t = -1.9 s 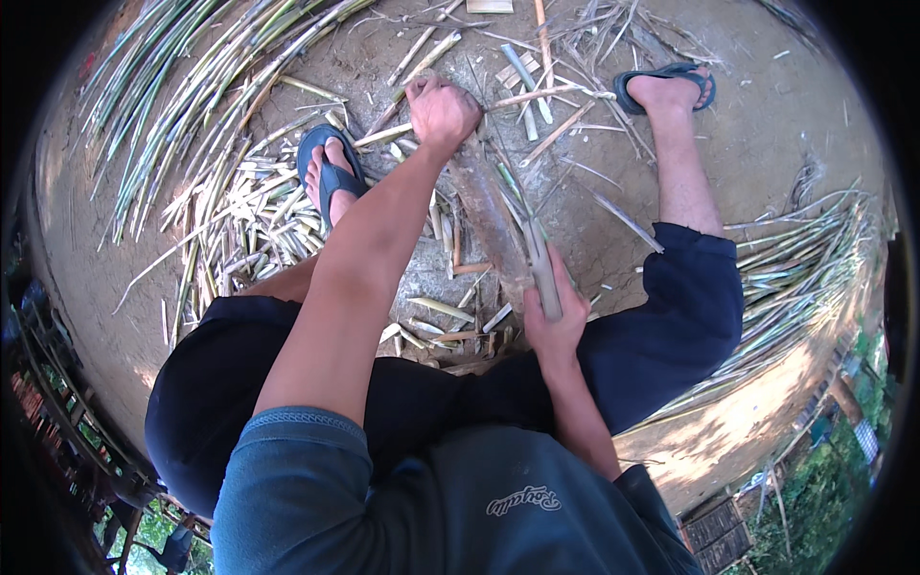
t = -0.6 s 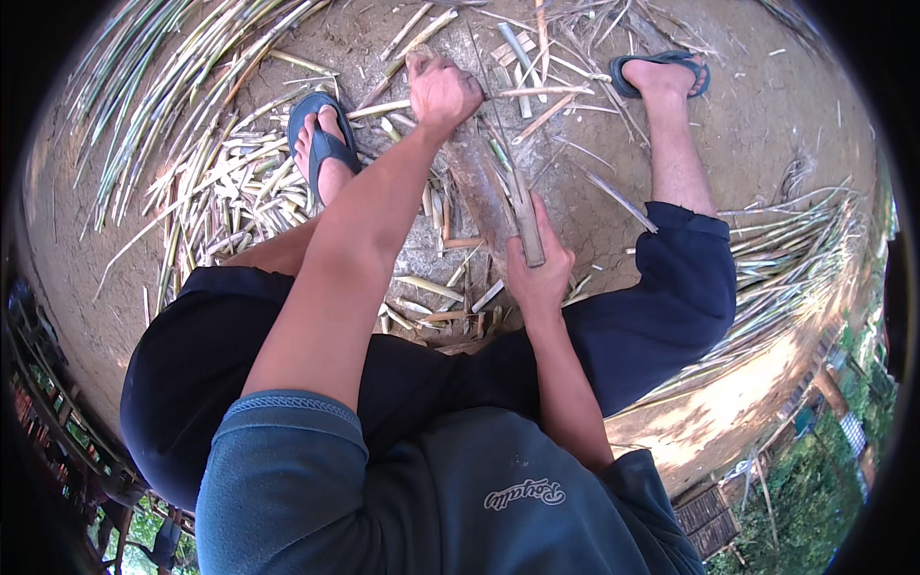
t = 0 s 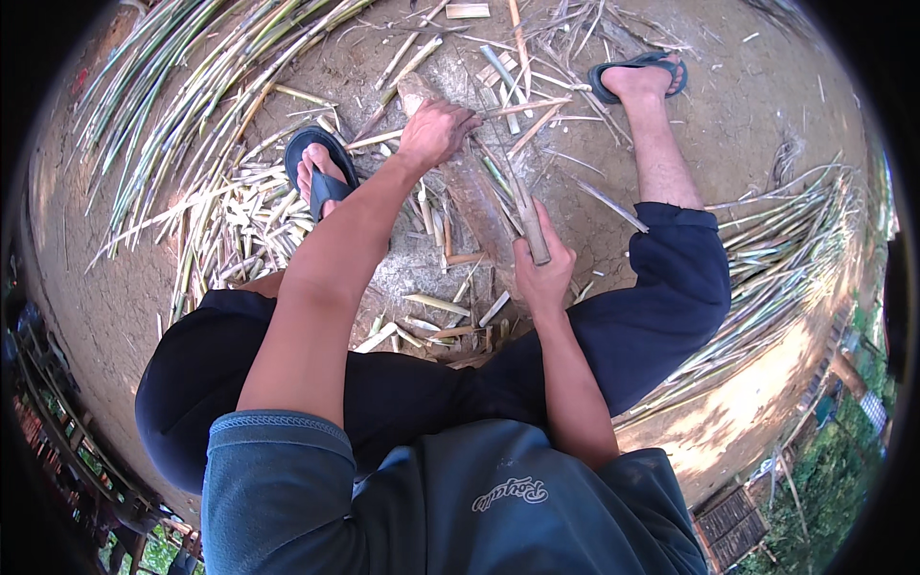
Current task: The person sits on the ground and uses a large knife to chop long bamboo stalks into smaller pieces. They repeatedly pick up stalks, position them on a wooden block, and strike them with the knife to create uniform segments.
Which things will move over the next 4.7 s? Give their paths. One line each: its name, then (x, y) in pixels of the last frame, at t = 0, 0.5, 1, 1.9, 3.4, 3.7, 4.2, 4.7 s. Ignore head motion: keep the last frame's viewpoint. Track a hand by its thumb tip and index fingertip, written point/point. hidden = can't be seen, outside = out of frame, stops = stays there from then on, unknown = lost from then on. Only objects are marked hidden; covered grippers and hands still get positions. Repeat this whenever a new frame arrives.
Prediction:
hand saw with wooden handle: (512, 172) (522, 180) (526, 193) (531, 204) (517, 210) (515, 156) (515, 171) (516, 161)
thin pale bamboo stalk: (365, 141) (358, 119) (362, 125) (371, 133) stops
right hand: (524, 241)/(536, 201) (530, 258)/(546, 220) (531, 274)/(545, 238) (530, 279)/(552, 241) (516, 271)/(537, 236) (511, 223)/(530, 185) (508, 235)/(533, 199) (509, 229)/(530, 196)

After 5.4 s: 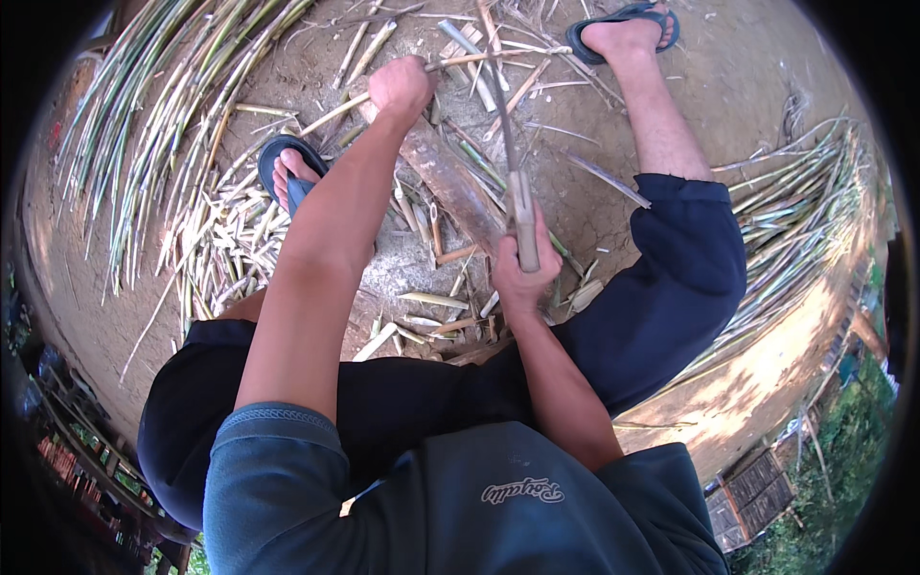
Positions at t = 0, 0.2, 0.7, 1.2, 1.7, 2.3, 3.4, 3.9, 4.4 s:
hand saw with wooden handle: (512, 161) (539, 147) (546, 134) stops
thin pale bamboo stalk: (325, 119) (279, 116) (229, 209) (223, 183) (238, 156) (269, 150) (873, 210) hidden hidden
left hand: (431, 72)/(416, 74) (383, 49)/(367, 50) (370, 98)/(345, 100) (349, 108)/(338, 100) (364, 94)/(332, 90) (391, 93)/(370, 86) (582, 282)/(614, 280) (306, 112)/(320, 91) outside
right hand: (508, 237)/(532, 197) (507, 236)/(541, 200) (401, 98)/(397, 52) (398, 124)/(414, 105) (371, 106)/(401, 102) (428, 106)/(441, 100) (783, 287)/(770, 233) (762, 332)/(760, 332) (773, 310)/(782, 307)

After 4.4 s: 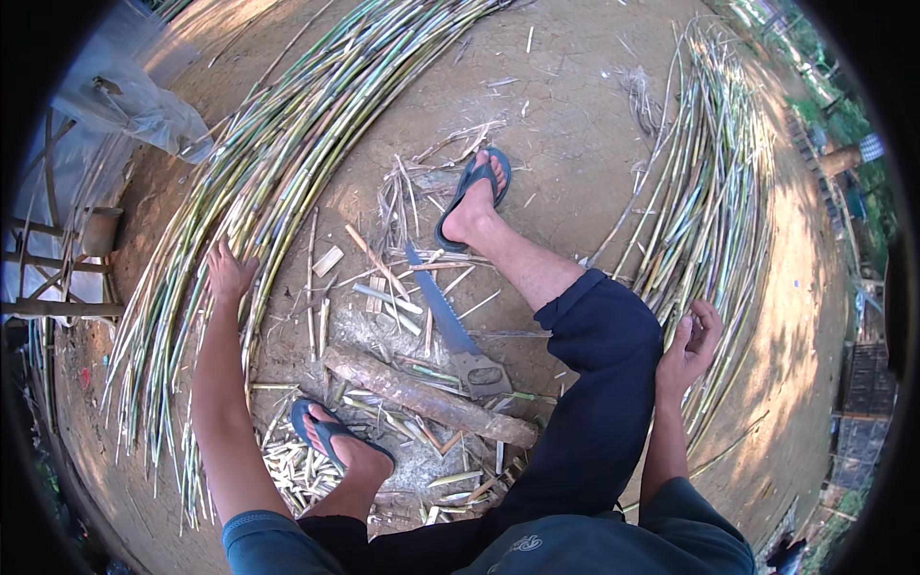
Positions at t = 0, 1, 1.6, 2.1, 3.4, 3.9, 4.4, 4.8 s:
bunch of long bamboo stalks: (266, 208) (255, 209) (205, 285) (212, 412) (329, 303) (314, 329) (256, 390) (255, 467)
left hand: (256, 258)/(227, 236) (247, 250)/(238, 245) (180, 379)/(171, 370) outside (282, 482)/(264, 454) (316, 403)/(286, 372) (250, 512)/(234, 503) outside
right hand: (690, 317)/(699, 304) (637, 291)/(641, 289) (622, 301)/(627, 299) (459, 165)/(444, 196) (344, 214)/(348, 228) (317, 234)/(345, 241) (243, 291)/(254, 292) (254, 294)/(264, 298)

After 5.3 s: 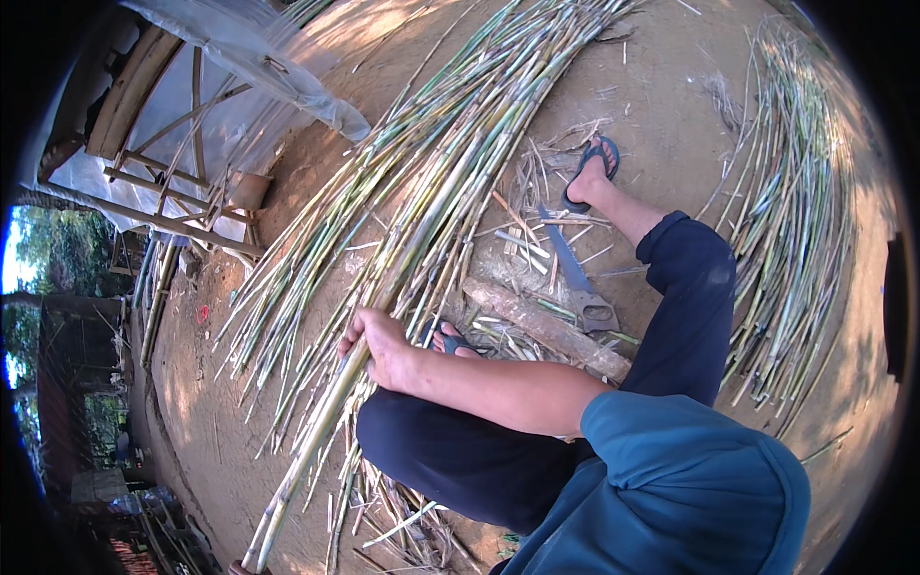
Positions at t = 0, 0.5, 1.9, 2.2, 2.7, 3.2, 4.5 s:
hand saw with wooden handle: (574, 273) (574, 273) (574, 273) (574, 273) (574, 273) (574, 273) (555, 278)
bunch of long bamboo stalks: (362, 352) (317, 373) (367, 334) (415, 316) (409, 290) (427, 295) (428, 293)
left hand: (259, 574)/(243, 569) (374, 257)/(326, 216) (354, 373)/(349, 353) (320, 453)/(311, 441) (449, 232)/(436, 221) (473, 277)/(447, 288) (467, 287)/(443, 285)
right hand: (351, 317)/(351, 322) (281, 410)/(280, 429) (531, 152)/(521, 142) (455, 246)/(454, 252) (399, 329)/(402, 328) (459, 333)/(455, 320) (577, 312)/(585, 294)

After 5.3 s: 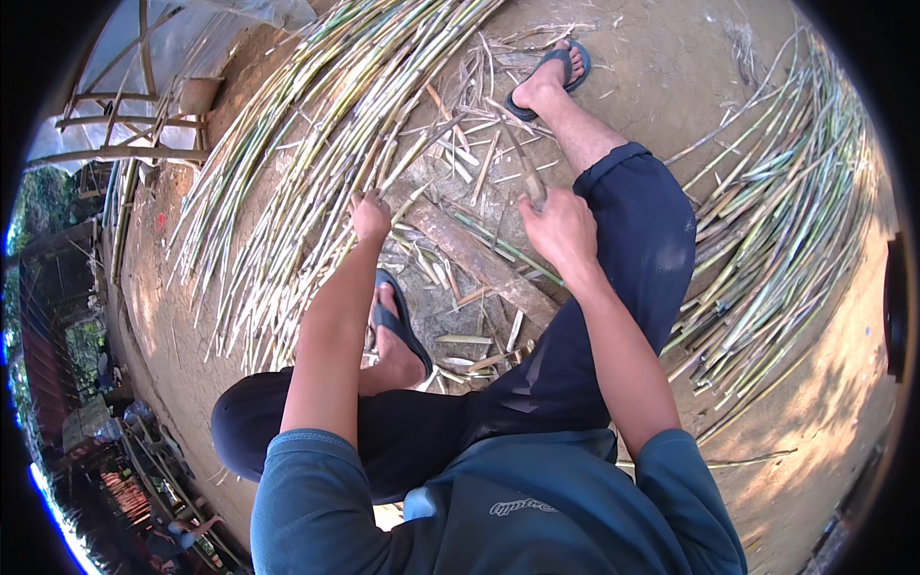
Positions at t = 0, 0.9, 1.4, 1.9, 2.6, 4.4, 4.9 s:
hand saw with wooden handle: (523, 161) (481, 259) (468, 254) (480, 252) (486, 249) (454, 249) (454, 246)
yellow-green bamboo stalk: (359, 237) (379, 253) (381, 249) (398, 233) (400, 240) (396, 246) (395, 246)
left hand: (385, 202)/(379, 189) (436, 217)/(428, 207) (448, 215)/(435, 197) (477, 191)/(464, 193) (474, 190)/(465, 192) (464, 200)/(462, 199) (462, 203)/(461, 202)
right hand: (525, 200)/(538, 207) (520, 314)/(544, 326) (514, 308)/(539, 322) (518, 307)/(538, 315) (522, 308)/(534, 323) (494, 307)/(501, 312) (496, 305)/(503, 310)

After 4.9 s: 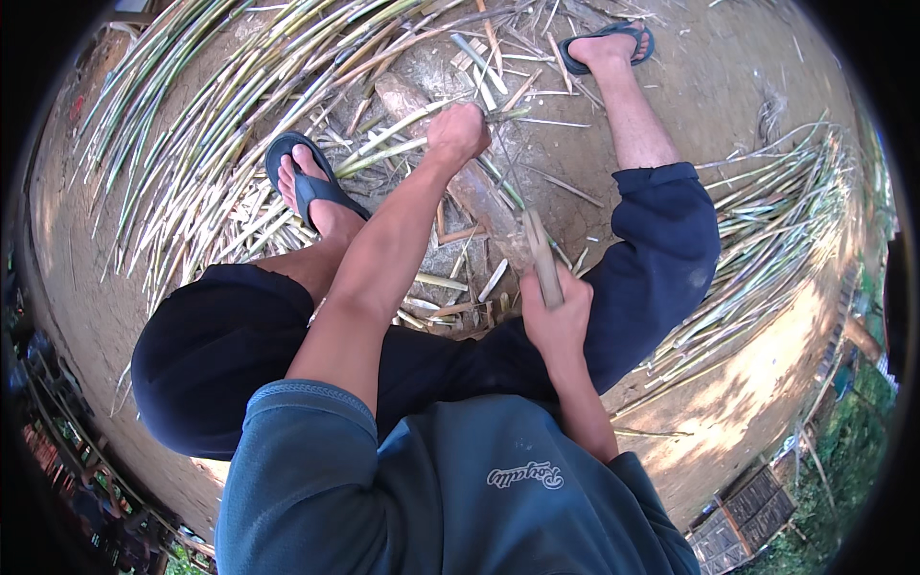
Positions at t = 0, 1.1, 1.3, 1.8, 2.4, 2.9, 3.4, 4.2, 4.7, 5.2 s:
hand saw with wooden handle: (522, 198) (522, 218) (518, 172) (522, 184) (530, 195) (526, 164) (517, 148) (519, 157) (519, 149) (525, 183)
yellow-green bamboo stalk: (371, 158) (363, 153) (368, 151) (369, 154) (369, 150) (369, 155) (369, 144) (369, 148) (368, 141) (357, 136)
left hand: (473, 130)/(469, 128) (476, 119)/(464, 120) (477, 125)/(466, 123) (477, 125)/(467, 123) (483, 127)/(470, 122) (497, 132)/(485, 118) (489, 118)/(471, 117) (486, 125)/(473, 119) (483, 121)/(471, 116) (483, 132)/(468, 132)
right hand: (532, 273)/(535, 278) (527, 282)/(529, 284) (528, 254)/(532, 260) (533, 258)/(535, 262) (536, 273)/(538, 273) (534, 234)/(534, 237) (527, 213)/(529, 217) (526, 218)/(527, 224) (529, 213)/(530, 217) (534, 246)/(536, 251)

